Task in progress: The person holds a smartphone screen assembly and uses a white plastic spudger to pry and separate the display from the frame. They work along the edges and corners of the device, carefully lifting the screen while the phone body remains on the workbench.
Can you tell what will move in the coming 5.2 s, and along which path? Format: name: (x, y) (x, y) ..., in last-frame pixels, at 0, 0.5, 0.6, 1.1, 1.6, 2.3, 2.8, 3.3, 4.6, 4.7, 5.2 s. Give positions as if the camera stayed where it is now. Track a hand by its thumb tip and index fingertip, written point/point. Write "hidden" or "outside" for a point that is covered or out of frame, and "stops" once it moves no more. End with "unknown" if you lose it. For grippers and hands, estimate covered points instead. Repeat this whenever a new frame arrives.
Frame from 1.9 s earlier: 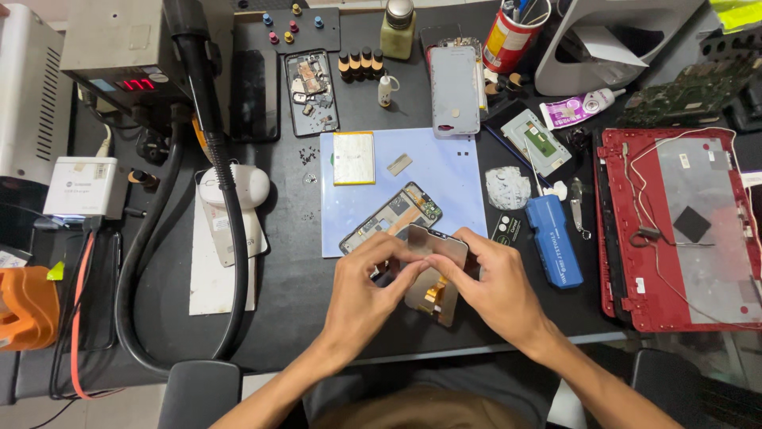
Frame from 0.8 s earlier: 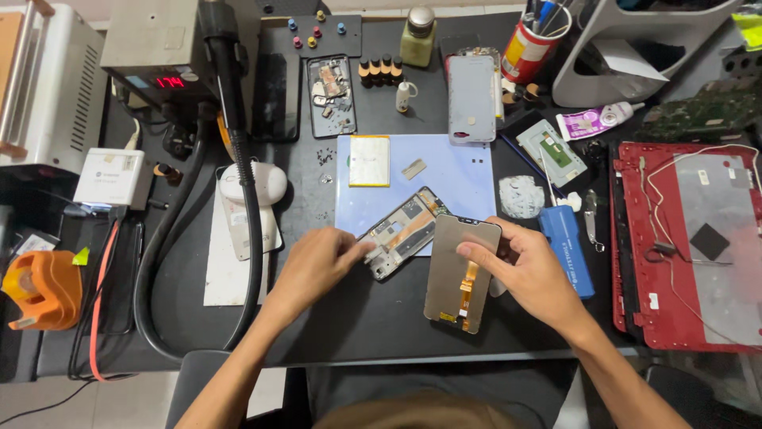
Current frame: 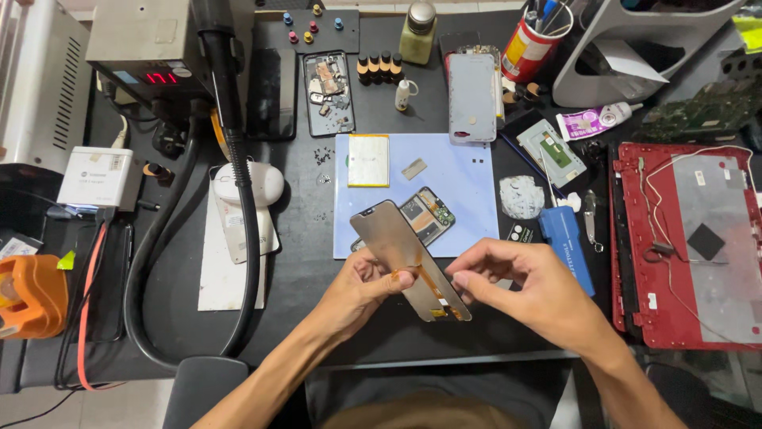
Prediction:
smartphone screen assembly with orange flex cable: (411, 261) (407, 260) (407, 258) (407, 249) (402, 243) (442, 296) (435, 287) (417, 260) (403, 270) stops
left hand: (408, 277)/(416, 260) (408, 276)/(413, 266) (410, 274)/(415, 267) (416, 269)/(419, 260) (402, 256)/(405, 239) (426, 312)/(425, 314) (425, 303)/(423, 292) (374, 233)/(393, 230) (409, 274)/(412, 254) (411, 275)/(413, 256) (416, 276)/(415, 259)
right hand: (460, 282)/(452, 278) (462, 286)/(460, 276) (462, 284)/(463, 272) (453, 266)/(472, 257) (484, 254)/(489, 260) (454, 282)/(446, 268) (441, 287)/(453, 277) (448, 256)/(440, 259) (443, 292)/(445, 288) (443, 294)/(450, 288) (440, 300)/(453, 290)

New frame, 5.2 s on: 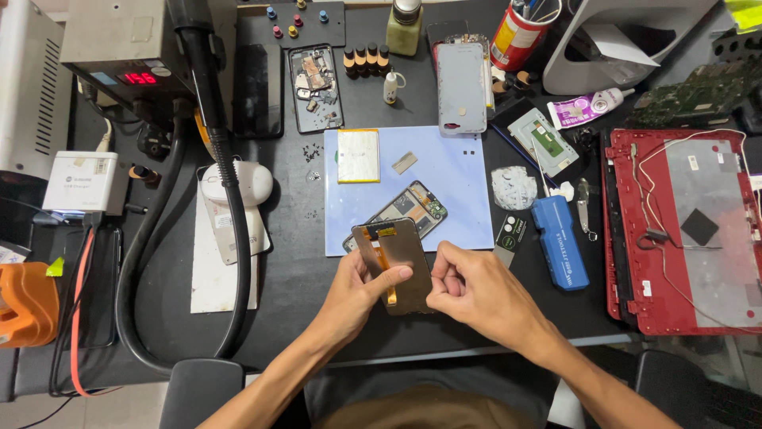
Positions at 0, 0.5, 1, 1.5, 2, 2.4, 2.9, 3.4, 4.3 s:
smartphone screen assembly with orange flex cable: (396, 266) (395, 263) (399, 253) (411, 234) (402, 255) (383, 248) (382, 244) (372, 229) (371, 225)
silver-white handled pry blade tool: hidden hidden hidden hidden (509, 12) (527, 28) (522, 168) (460, 288) (451, 288)
left hand: (407, 272)/(406, 255) (409, 269)/(407, 257) (411, 257)/(411, 238) (415, 230)/(417, 215) (401, 248)/(406, 230) (377, 234)/(393, 231) (384, 240)/(392, 223) (374, 228)/(386, 217) (375, 227)/(388, 218)
right hand: (432, 296)/(445, 285) (428, 286)/(447, 278) (434, 270)/(453, 262) (468, 200)/(477, 215) (498, 66)/(497, 36) (525, 53)/(526, 17) (529, 168)/(532, 159) (441, 273)/(447, 251) (430, 268)/(434, 254)

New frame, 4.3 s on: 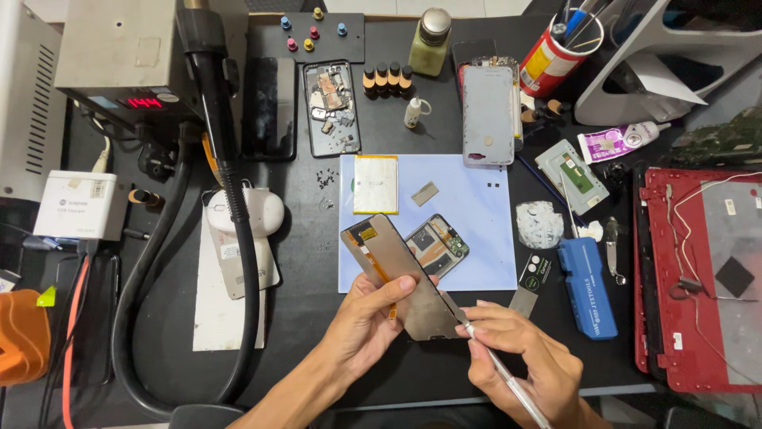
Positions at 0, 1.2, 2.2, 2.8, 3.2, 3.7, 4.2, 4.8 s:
silver-white handled pry blade tool: (500, 367) (490, 369) (493, 371) (489, 370) (485, 368) stops
right hand: (472, 338)/(480, 325) (457, 335)/(469, 324) (466, 345)/(477, 335) (461, 346)/(471, 338) (457, 343)/(467, 337) (464, 346)/(470, 338) (457, 347)/(468, 339) (454, 342)/(464, 338)

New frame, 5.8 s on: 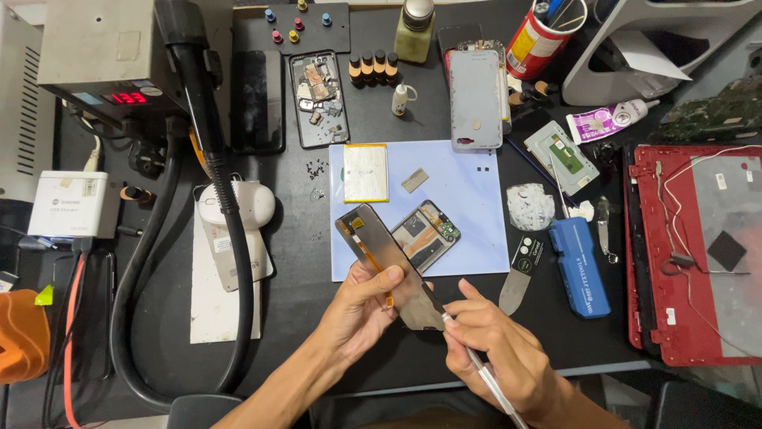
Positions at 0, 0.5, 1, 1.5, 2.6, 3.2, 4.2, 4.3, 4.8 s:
smartphone screen assembly with orange flex cable: (389, 268) (396, 271) (392, 267) (394, 269) (398, 272) (400, 273) stops
left hand: (398, 268)/(405, 257) (402, 274)/(414, 260) (399, 267)/(410, 256) (400, 269)/(409, 256) (409, 276)/(412, 265) (410, 275)/(415, 265) stops

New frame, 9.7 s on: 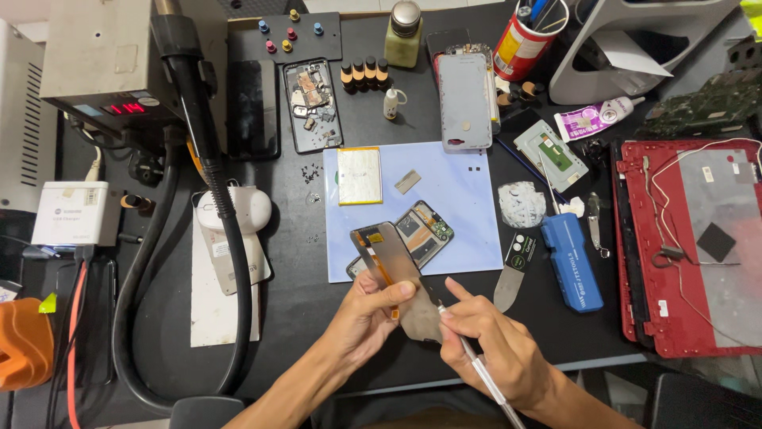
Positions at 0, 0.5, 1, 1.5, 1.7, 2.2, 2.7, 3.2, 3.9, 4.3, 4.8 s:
smartphone screen assembly with orange flex cable: (398, 281) (398, 283) (403, 290) (409, 294) (412, 297) (424, 300) (420, 295) (396, 268) (395, 270) (389, 264) (395, 259)
silver-white handled pry blade tool: (472, 356) (472, 361) (473, 356) (484, 342) (500, 323) (508, 305) (495, 296) (518, 307) (505, 358) (503, 357) (513, 348)
left hand: (408, 285)/(409, 276) (408, 286)/(408, 279) (416, 297)/(419, 285) (418, 296)/(418, 283) (418, 300)/(421, 285) (436, 310)/(438, 292) (434, 302)/(435, 288) (405, 280)/(409, 253) (398, 276)/(408, 256) (388, 266)/(401, 251) (407, 276)/(423, 253)
right hand: (443, 325)/(452, 319) (444, 327)/(453, 321) (441, 322)/(452, 314) (457, 308)/(467, 297) (465, 297)/(470, 274) (452, 290)/(457, 286) (458, 272)/(462, 271) (475, 271)/(473, 263) (462, 328)/(474, 314) (464, 329)/(478, 318) (465, 315)/(471, 303)

